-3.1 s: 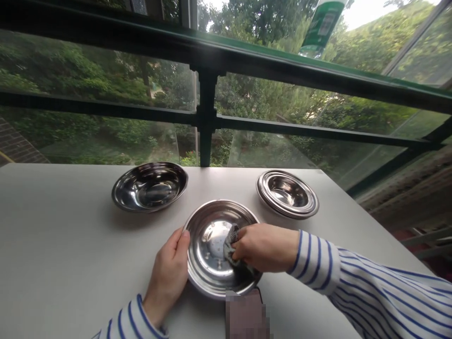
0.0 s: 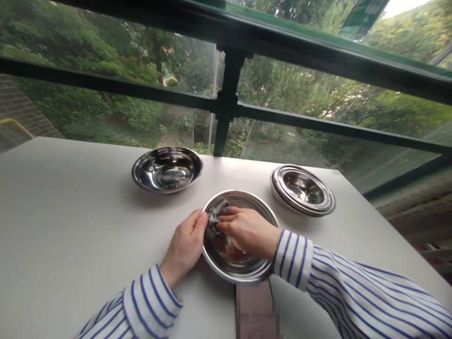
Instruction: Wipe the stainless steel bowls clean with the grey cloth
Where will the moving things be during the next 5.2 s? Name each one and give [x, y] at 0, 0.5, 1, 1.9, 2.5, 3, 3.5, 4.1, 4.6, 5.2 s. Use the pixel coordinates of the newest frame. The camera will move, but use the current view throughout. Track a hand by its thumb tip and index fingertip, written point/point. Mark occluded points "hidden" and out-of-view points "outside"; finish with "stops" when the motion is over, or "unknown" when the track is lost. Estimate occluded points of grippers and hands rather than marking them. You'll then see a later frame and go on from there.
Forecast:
grey mesh cloth: [217, 216] [222, 213] [223, 233] [216, 246] [230, 247] [236, 248] [233, 216] [247, 220] [216, 214] [216, 240]
right hand: [225, 240]/[221, 238] [229, 229]/[225, 230] [232, 246]/[230, 250] [234, 261]/[229, 269] [249, 261]/[240, 274] [249, 259]/[239, 269] [238, 227]/[233, 233] [254, 232]/[252, 237] [225, 229]/[219, 231] [228, 254]/[221, 259]

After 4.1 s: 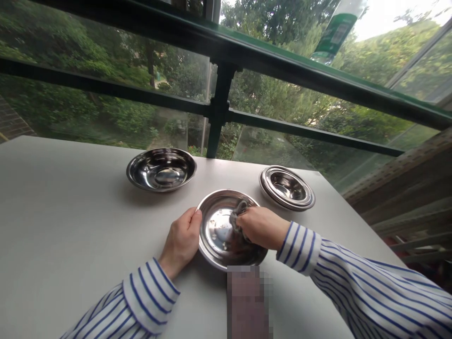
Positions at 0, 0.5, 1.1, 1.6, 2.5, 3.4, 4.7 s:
grey mesh cloth: [239, 217] [210, 212] [209, 236] [210, 208] [225, 211] [216, 219] [225, 234]
right hand: [245, 227]/[244, 233] [218, 226]/[212, 228] [221, 248]/[215, 253] [214, 224]/[208, 222] [226, 220]/[225, 225] [222, 236]/[223, 240] [235, 252]/[236, 260]

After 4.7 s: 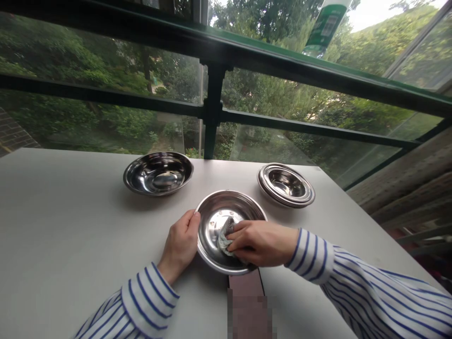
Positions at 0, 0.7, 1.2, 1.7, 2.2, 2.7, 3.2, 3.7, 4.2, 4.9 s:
stainless steel bowl: [231, 233] [230, 231] [232, 230] [233, 231] [231, 230] [229, 229] [226, 229] [228, 226] [231, 225] [232, 223]
grey mesh cloth: [225, 236] [232, 224] [225, 183] [239, 186] [225, 182] [206, 188] [204, 188] [204, 190] [201, 198] [200, 210]
left hand: [200, 214]/[200, 227] [200, 213]/[201, 227] [202, 212]/[208, 214] [203, 213]/[206, 224] [202, 212]/[206, 220] [202, 208]/[208, 205] [196, 203]/[207, 204] [190, 200]/[211, 206] [188, 201]/[210, 206] [187, 201]/[211, 207]
right hand: [236, 255]/[238, 263] [235, 225]/[231, 226] [223, 199]/[216, 197] [237, 196]/[231, 195] [225, 197]/[217, 195] [209, 207]/[200, 202] [206, 208]/[196, 202] [206, 212]/[196, 206] [204, 222]/[195, 215] [204, 238]/[199, 234]

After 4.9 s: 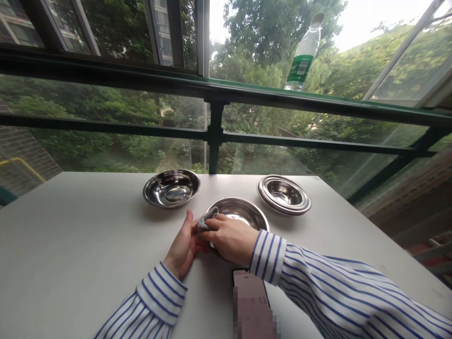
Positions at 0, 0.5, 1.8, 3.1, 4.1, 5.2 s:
stainless steel bowl: [236, 231] [235, 228] [230, 226] [227, 227] [228, 227] [230, 229]
grey mesh cloth: [207, 219] [213, 233] [259, 227] [257, 237] [259, 216] [258, 208]
left hand: [195, 211]/[216, 217] [207, 217]/[214, 217] [206, 224]/[209, 216] [201, 223]/[206, 217] [202, 223]/[207, 215] [205, 222]/[209, 216]
right hand: [211, 245]/[206, 242] [217, 260]/[216, 258] [268, 249]/[253, 239] [270, 263]/[251, 249] [268, 235]/[253, 224] [266, 223]/[252, 217]

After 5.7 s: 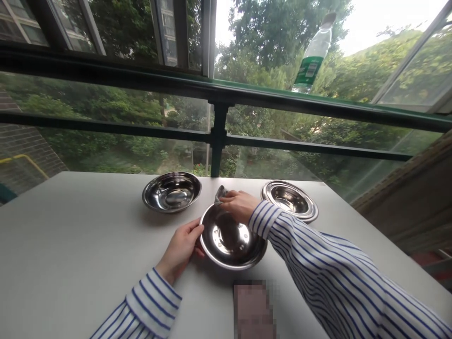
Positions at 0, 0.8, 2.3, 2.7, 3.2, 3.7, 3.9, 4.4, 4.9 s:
grey mesh cloth: [221, 196] [240, 205] [288, 212] [308, 222] [277, 222] [267, 221] [266, 210] [271, 196] [270, 207]
left hand: [208, 228]/[212, 220] [216, 211]/[216, 211] [256, 191]/[266, 198] [306, 233]/[301, 218] [276, 198]/[274, 193] [252, 187]/[242, 182] [237, 178]/[218, 164] [236, 187]/[232, 180] [241, 183]/[237, 189]
right hand: [226, 213]/[219, 213] [252, 222]/[244, 210] [333, 184]/[326, 177] [318, 184]/[308, 176] [284, 203]/[288, 200] [303, 189]/[296, 180] [324, 184]/[315, 167] [319, 192]/[308, 181] [310, 181]/[307, 183]

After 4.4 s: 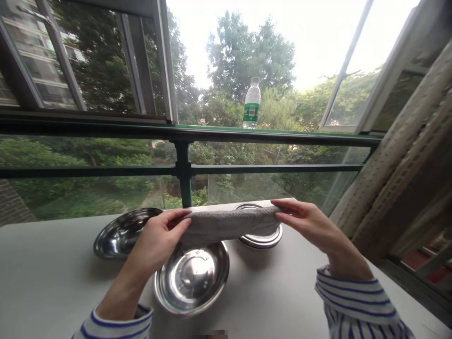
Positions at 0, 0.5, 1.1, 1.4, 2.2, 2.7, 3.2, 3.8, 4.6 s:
stainless steel bowl: [192, 274] [192, 274] [192, 274] [192, 274] [192, 274] [192, 274] [192, 274] [192, 274] [190, 258]
grey mesh cloth: [232, 224] [231, 236] [218, 232] [223, 245] [233, 238] [228, 241] [241, 241] [249, 260] [248, 268]
left hand: [195, 220]/[193, 212] [200, 214]/[198, 221] [208, 220]/[207, 212] [210, 221]/[208, 212] [234, 237]/[225, 216] [226, 238]/[224, 227] [236, 240]/[234, 235] [199, 313]/[206, 295] [192, 279]/[201, 266]
right hand: [274, 214]/[267, 203] [266, 204]/[266, 205] [234, 232]/[226, 209] [236, 219]/[229, 215] [237, 216]/[229, 216] [238, 225]/[234, 217] [255, 227]/[244, 215] [253, 239]/[248, 232] [250, 241]/[244, 237]

